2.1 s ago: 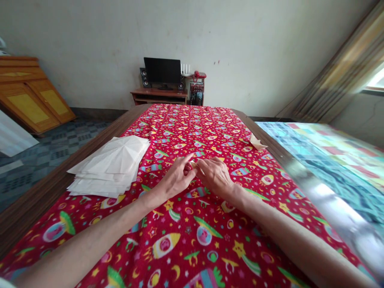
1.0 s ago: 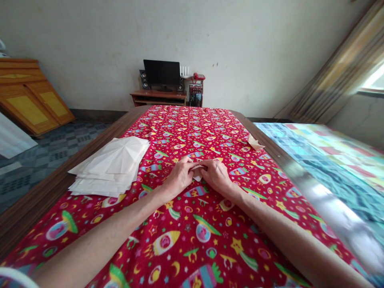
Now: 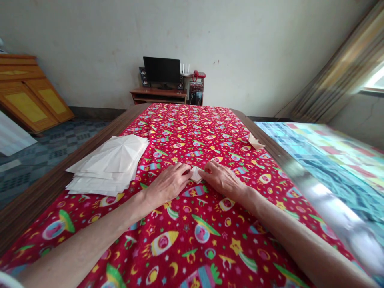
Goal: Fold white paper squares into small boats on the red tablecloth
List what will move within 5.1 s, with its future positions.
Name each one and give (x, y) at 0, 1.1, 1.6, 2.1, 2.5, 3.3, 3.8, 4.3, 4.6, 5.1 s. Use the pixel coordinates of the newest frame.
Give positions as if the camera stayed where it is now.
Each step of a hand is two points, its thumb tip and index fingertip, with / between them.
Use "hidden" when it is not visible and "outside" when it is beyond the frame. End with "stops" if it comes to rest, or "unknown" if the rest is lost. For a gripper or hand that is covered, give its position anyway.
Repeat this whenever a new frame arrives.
left hand: (189, 180)/(195, 177) (190, 173)/(191, 175) (193, 172)/(188, 176) (192, 172)/(185, 175) (190, 174)/(185, 174) (191, 167)/(187, 170) (188, 174)/(189, 176) (188, 171)/(186, 174) (186, 169)/(183, 173) (188, 169)/(182, 172)
right hand: (204, 177)/(202, 176) (202, 173)/(203, 175) (200, 173)/(205, 175) (197, 172)/(204, 173) (201, 173)/(204, 174) (199, 168)/(200, 166) (200, 174)/(200, 178) (197, 173)/(197, 174) (196, 171)/(199, 173) (195, 171)/(200, 172)

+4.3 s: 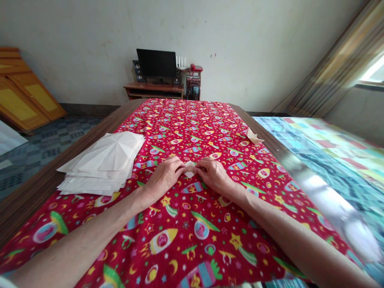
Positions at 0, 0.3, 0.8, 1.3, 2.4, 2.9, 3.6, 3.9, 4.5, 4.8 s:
folded paper boat: (190, 169) (189, 169) (189, 169) (189, 169) (192, 172) (192, 164) (192, 161) (193, 165) (200, 165) (200, 165)
left hand: (186, 168)/(184, 171) (184, 166)/(181, 170) (186, 166)/(180, 169) (183, 167)/(178, 168) (191, 166)/(191, 166) (186, 156)/(185, 158) (176, 157)/(176, 159) (177, 162)/(177, 164) (178, 174)/(199, 165) (179, 176)/(198, 167)
right hand: (195, 169)/(195, 171) (194, 168)/(197, 170) (193, 168)/(198, 169) (195, 169)/(201, 170) (193, 166)/(193, 169) (201, 156)/(201, 161) (210, 155)/(210, 160) (209, 160)/(209, 163) (210, 160)/(210, 164) (210, 161)/(207, 162)

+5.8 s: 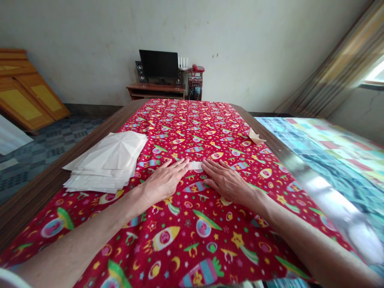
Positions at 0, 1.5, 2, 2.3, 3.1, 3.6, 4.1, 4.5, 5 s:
folded paper boat: (195, 166) (195, 165) (194, 164) (195, 169) (190, 167) (195, 177) (196, 177) stops
left hand: (172, 179)/(190, 167) (183, 165)/(186, 162) (185, 167)/(185, 161) (187, 168)/(188, 168) (187, 168)/(188, 170) (190, 172)/(191, 175) (191, 175)/(194, 173) (193, 176)/(195, 169) (196, 176)/(198, 170)
right hand: (204, 182)/(200, 166) (209, 166)/(208, 166) (209, 166)/(210, 170) (205, 170)/(206, 175) (197, 183)/(198, 186) (200, 172)/(204, 179) (206, 175)/(208, 179) stops

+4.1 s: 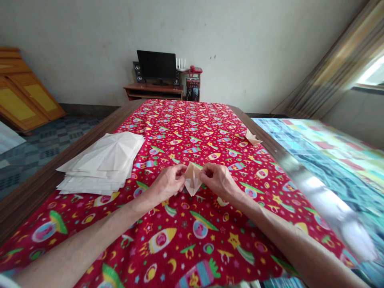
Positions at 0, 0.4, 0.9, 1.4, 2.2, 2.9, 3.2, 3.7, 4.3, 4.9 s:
folded paper boat: (193, 178) (194, 178) (194, 179) (194, 180) (195, 178) (195, 175) (196, 173) (261, 125) (254, 135) (258, 130)
left hand: (188, 176)/(191, 174) (190, 177)/(193, 170) (193, 177)/(195, 171) (192, 177)/(194, 173) (197, 174)/(194, 173) (196, 174)/(193, 174) (197, 173)/(196, 174) (189, 174)/(193, 174) (188, 175)/(192, 176) (185, 176)/(191, 178)
right hand: (203, 176)/(205, 180) (202, 177)/(205, 182) (203, 177)/(206, 182) (205, 176)/(206, 181) (198, 178)/(203, 187) (199, 175)/(204, 187) (199, 171)/(202, 184) (265, 123)/(264, 128) (258, 133)/(258, 139) (260, 128)/(262, 135)

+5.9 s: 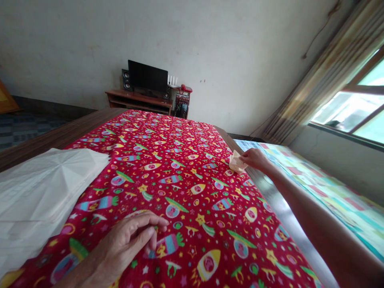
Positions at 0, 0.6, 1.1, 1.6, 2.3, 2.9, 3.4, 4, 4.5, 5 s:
creased white paper square: (40, 182) (40, 182) (40, 182) (40, 182) (40, 182) (40, 182) (41, 184) (29, 173) (158, 197) (167, 217)
right hand: (242, 158)/(242, 161) (238, 163)/(238, 165) (232, 166)/(235, 166) unknown

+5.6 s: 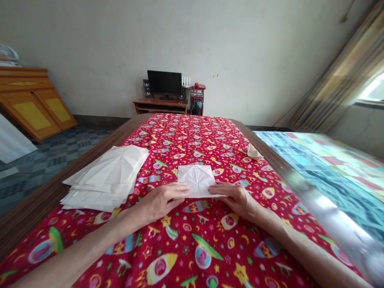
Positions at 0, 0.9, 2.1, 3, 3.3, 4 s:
left hand: (184, 200)/(191, 196) (180, 182)/(174, 187) (200, 204)/(205, 189) (198, 206)/(203, 190) (191, 208)/(196, 192) (177, 199)/(187, 194)
right hand: (219, 196)/(209, 195) (211, 179)/(216, 186) (211, 178)/(215, 185) (205, 211)/(201, 190) (215, 207)/(208, 193) (218, 203)/(210, 194)

